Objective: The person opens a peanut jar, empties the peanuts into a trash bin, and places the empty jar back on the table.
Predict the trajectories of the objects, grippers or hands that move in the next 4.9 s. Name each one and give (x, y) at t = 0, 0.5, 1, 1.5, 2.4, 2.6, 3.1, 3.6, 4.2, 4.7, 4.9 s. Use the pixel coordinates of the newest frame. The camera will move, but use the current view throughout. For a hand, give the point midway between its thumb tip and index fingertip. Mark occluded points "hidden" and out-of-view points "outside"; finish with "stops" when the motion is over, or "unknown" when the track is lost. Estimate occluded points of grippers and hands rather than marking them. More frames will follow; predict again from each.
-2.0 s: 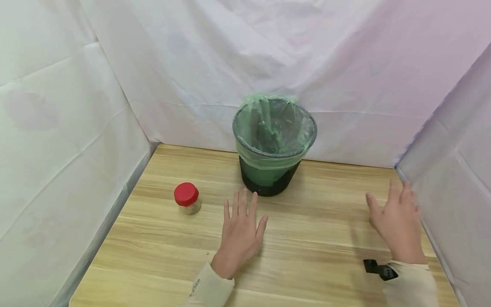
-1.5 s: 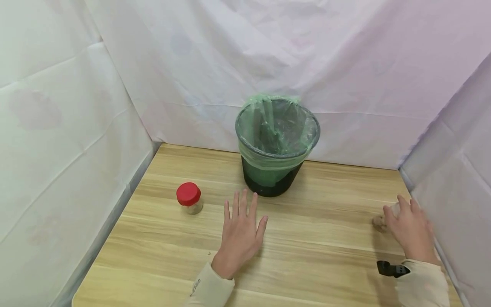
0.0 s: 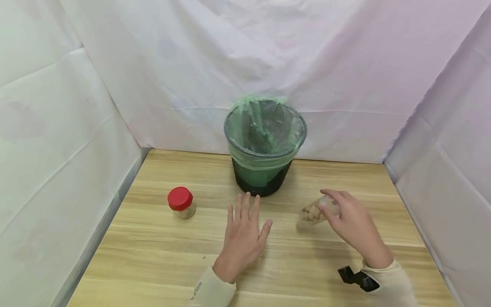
narrow clear jar: (315, 212) (288, 220) (280, 222) (278, 221) stops
translucent white lid: (329, 206) (301, 216) (291, 219) (290, 215) (292, 219) (291, 220) (288, 217) (287, 219) stops
left hand: (264, 210) (277, 221) (282, 223) (280, 223) (280, 226) (279, 225) stops
right hand: (321, 199) (291, 211) (279, 215) (283, 210) (286, 216) (286, 217) (283, 214) (285, 217) (284, 218) (285, 223) (285, 223)

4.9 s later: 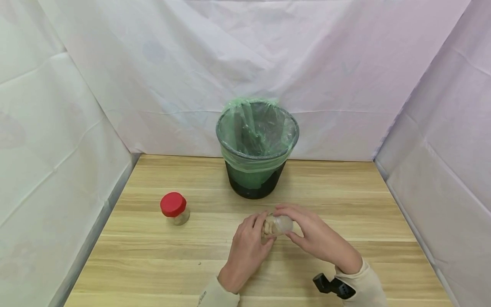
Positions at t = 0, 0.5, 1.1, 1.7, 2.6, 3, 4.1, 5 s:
narrow clear jar: (272, 226) (271, 225) (271, 226) (270, 225) (269, 222) (261, 217) (240, 212) (214, 178)
translucent white lid: (284, 224) (284, 222) (284, 223) (284, 221) (292, 216) (311, 205) (341, 216) (345, 219)
left hand: (271, 227) (271, 226) (272, 227) (271, 227) (267, 225) (260, 220) (240, 216) (216, 180)
right hand: (281, 225) (278, 219) (281, 223) (278, 216) (289, 218) (307, 204) (341, 218) (334, 180)

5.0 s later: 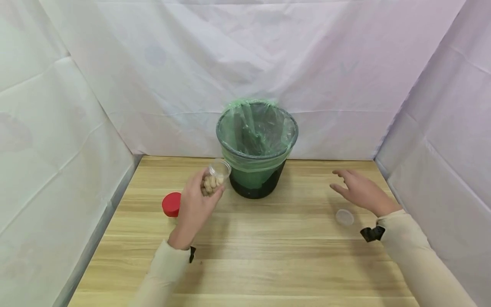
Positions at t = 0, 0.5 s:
narrow clear jar: (215, 177) (226, 133)
left hand: (217, 179) (226, 133)
right hand: (333, 179) (312, 128)

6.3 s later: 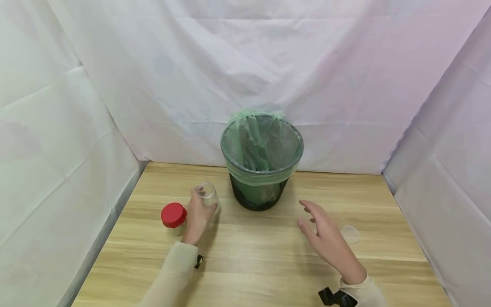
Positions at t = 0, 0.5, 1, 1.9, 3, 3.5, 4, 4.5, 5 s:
wide clear jar: (178, 228) (178, 228) (178, 228) (184, 230) (254, 252) (259, 258) (259, 262) (259, 258) (259, 257)
red lid: (173, 214) (173, 214) (173, 214) (185, 216) (270, 245) (273, 250) stops
left hand: (207, 197) (207, 202) (174, 205) (184, 224) (265, 250) (269, 253) stops
right hand: (300, 210) (298, 225) (305, 231) (306, 231) (265, 244) (267, 247) (265, 256) (269, 247) (268, 253)

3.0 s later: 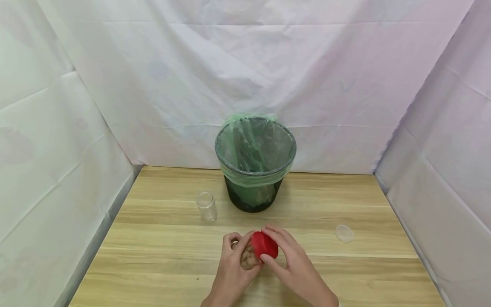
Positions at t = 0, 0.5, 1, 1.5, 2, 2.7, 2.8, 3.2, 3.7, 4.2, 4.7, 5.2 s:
wide clear jar: (249, 252) (254, 258) (254, 263) (254, 259) (254, 258) (252, 253) (252, 253) (251, 252) stops
red lid: (265, 246) (268, 250) (268, 255) (269, 253) (269, 253) (267, 248) stops
left hand: (260, 250) (264, 254) (265, 259) (263, 257) (262, 256) (260, 253) (259, 253) (257, 250) stops
right hand: (260, 245) (262, 248) (260, 256) (264, 247) (263, 254) (264, 245) (264, 246) (265, 249) (263, 240) stops

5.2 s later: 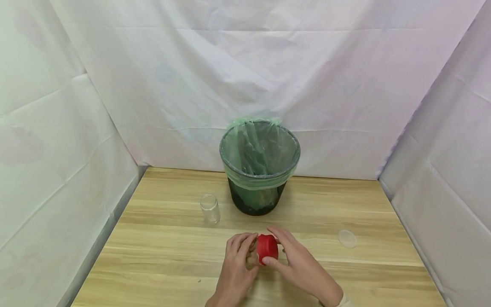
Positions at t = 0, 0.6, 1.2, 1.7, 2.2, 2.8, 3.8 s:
wide clear jar: (253, 252) (253, 251) (240, 241) (232, 235) (235, 235) (224, 219) (207, 143)
red lid: (268, 248) (270, 248) (290, 227) (321, 217) (336, 220) (340, 221) (340, 221)
left hand: (259, 253) (257, 253) (240, 241) (232, 236) (234, 237) (224, 221) (206, 140)
right hand: (265, 245) (266, 248) (289, 229) (321, 217) (338, 219) (338, 209) (298, 138)

